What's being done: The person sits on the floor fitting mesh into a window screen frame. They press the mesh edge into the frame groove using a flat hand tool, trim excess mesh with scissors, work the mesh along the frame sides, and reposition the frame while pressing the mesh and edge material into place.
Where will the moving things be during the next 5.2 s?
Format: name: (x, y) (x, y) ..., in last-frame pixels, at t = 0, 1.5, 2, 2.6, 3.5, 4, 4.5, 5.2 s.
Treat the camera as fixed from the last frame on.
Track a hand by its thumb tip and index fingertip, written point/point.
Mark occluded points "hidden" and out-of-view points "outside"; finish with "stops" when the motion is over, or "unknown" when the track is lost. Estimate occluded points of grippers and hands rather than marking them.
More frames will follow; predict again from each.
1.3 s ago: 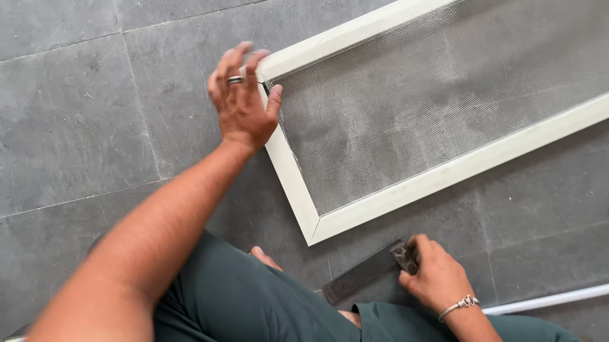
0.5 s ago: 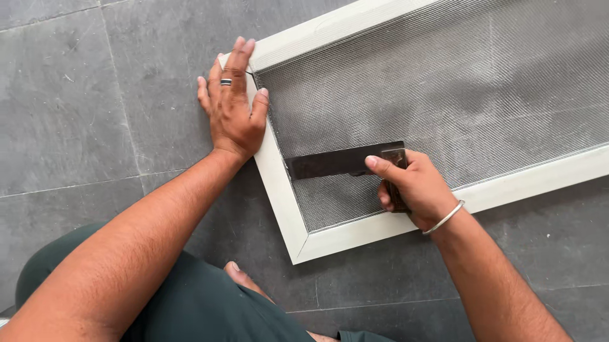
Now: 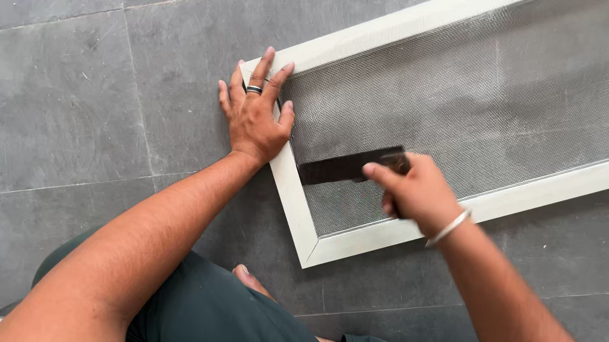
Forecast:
white window screen frame with mesh: (462, 119) (508, 110) (513, 103) (516, 97) (521, 80) (520, 77) (529, 87) (524, 85)
dark metal try square: (364, 165) (379, 126) (351, 111) (349, 75) (336, 76) (341, 74) (334, 91) (336, 99)
left hand: (288, 108)/(290, 68) (297, 102)/(287, 62) (290, 96)/(278, 59) (273, 93)/(259, 58) (272, 88)/(263, 50) (275, 86)/(267, 60) (278, 70)/(264, 51) (274, 72)/(262, 49)
right hand: (360, 169)/(373, 181) (377, 134)/(383, 139) (348, 123)/(353, 132) (339, 89)/(342, 97) (334, 95)/(336, 104) (340, 91)/(343, 99) (329, 94)/(332, 98) (340, 111)/(344, 118)

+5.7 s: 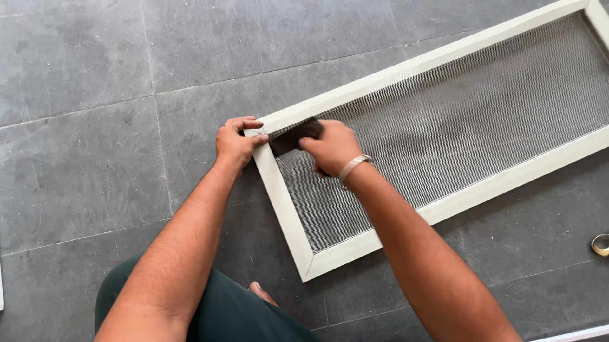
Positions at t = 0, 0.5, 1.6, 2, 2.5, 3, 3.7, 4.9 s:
white window screen frame with mesh: (447, 133) (445, 131) (435, 135) (443, 138) (416, 83) (406, 98) (408, 88) (291, 148)
dark metal try square: (301, 135) (309, 136) (433, 277) (463, 289) stops
left hand: (267, 138)/(260, 122) (259, 137)/(255, 124) (269, 146)/(254, 126) (281, 166)/(268, 146) (293, 199)/(268, 174) (324, 189)/(328, 156) (323, 193)/(319, 162) (432, 266)/(427, 271)
right hand: (302, 142)/(303, 144) (319, 139)/(322, 143) (444, 256)/(463, 249) (308, 255)/(325, 230) (365, 243)/(367, 220) (403, 258)/(395, 237) (414, 246)/(406, 227) (484, 276)/(486, 258)

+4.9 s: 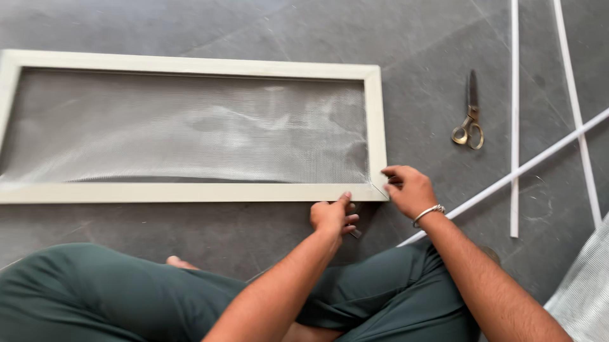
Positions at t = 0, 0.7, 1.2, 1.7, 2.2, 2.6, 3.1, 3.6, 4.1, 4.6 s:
white window screen frame with mesh: (190, 128) (211, 133) (213, 130) (214, 129) (129, 98) (124, 102) (70, 115) outside outside outside
brass-handled scissors: (472, 114) (472, 114) (478, 111) (476, 140) (415, 146) (354, 155) (317, 176) (136, 310) (134, 332) (124, 340)
left hand: (348, 195)/(348, 202) (345, 208)/(356, 186) (339, 203)/(356, 186) (341, 202)/(355, 187) (253, 183)/(254, 167) (270, 165)/(273, 171) (215, 201)/(214, 204) outside outside outside
right hand: (384, 186)/(382, 171) (377, 194)/(374, 187) (458, 134)/(470, 124) (456, 154)/(468, 155) (413, 169)/(415, 157) (349, 183)/(361, 153) (327, 200)/(327, 164) (170, 325)/(170, 276) (182, 321)/(157, 293) (184, 318)/(146, 300)

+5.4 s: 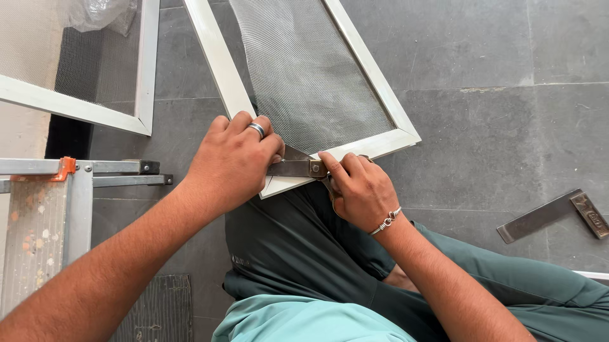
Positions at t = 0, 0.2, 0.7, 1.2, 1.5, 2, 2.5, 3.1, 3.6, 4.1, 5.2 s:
white window screen frame with mesh: (290, 48) (292, 49) (290, 41) (293, 30) outside (370, 42) (374, 42) (374, 38) (377, 45) (382, 54) (381, 59)
brass-handled scissors: (316, 168) (316, 169) (331, 176) (535, 151) (595, 168) outside stops
left hand: (269, 157)/(270, 151) (271, 156)/(271, 149) (206, 122)/(186, 92) (249, 79)/(251, 90) (340, 87)/(341, 98) (427, 165)/(419, 177) (459, 180)/(476, 167) (458, 182)/(479, 175) (473, 185)/(481, 179) (482, 191)/(477, 187) (465, 181)/(460, 179)
right hand: (341, 186)/(322, 151) (340, 185)/(323, 153) (354, 189)/(339, 158) (503, 164)/(544, 154) (559, 184)/(591, 172) (513, 185)/(532, 170) (505, 208)/(495, 182) (486, 190)/(497, 185) (491, 191)/(497, 187) (497, 201)/(500, 197) (475, 188)/(480, 187)

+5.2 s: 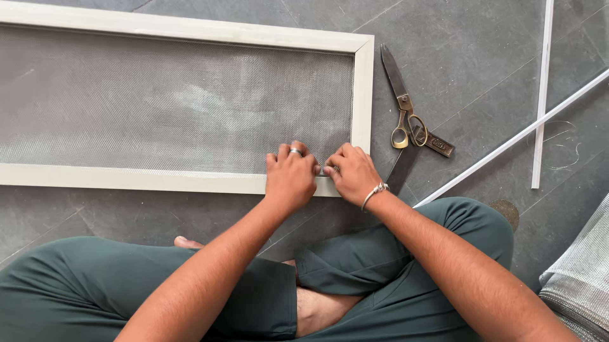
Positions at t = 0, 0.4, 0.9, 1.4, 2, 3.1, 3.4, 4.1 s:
white window screen frame with mesh: (162, 105) (163, 103) (170, 103) (175, 105) (176, 106) (179, 113) (179, 117) (182, 118)
left hand: (315, 170)/(312, 169) (309, 191)/(310, 172) (312, 179)/(312, 173) (302, 190)/(300, 176) (306, 174)/(299, 168) (255, 188)/(257, 178) (262, 175)/(259, 174) (243, 180)/(239, 177)
right hand: (326, 171)/(330, 166) (343, 187)/(350, 170) (327, 177)/(329, 173) (318, 189)/(319, 177) (311, 173)/(314, 171) (269, 192)/(274, 183) (269, 179)/(277, 177) (248, 180)/(254, 179)

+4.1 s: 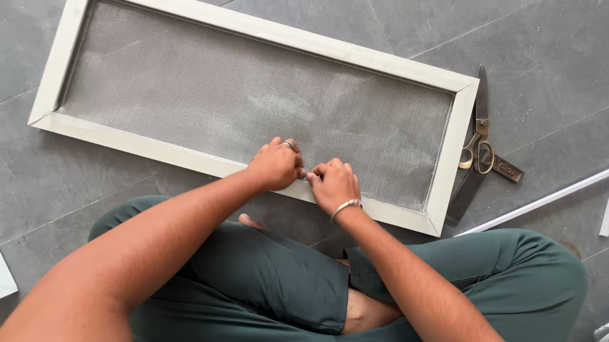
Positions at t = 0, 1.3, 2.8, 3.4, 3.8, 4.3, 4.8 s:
white window screen frame with mesh: (259, 106) (296, 103) (297, 108) stops
left hand: (303, 175)/(299, 171) (336, 176)/(330, 170) (291, 181)/(290, 169) (279, 180)/(280, 167) (275, 169)/(272, 164) (254, 182)/(257, 169) (252, 170)/(256, 160)
right hand: (308, 176)/(313, 176) (344, 176)/(349, 168) (302, 182)/(306, 173) (297, 174)/(299, 169) (282, 169)/(288, 167) (266, 184)/(270, 174) (261, 167)/(269, 166)

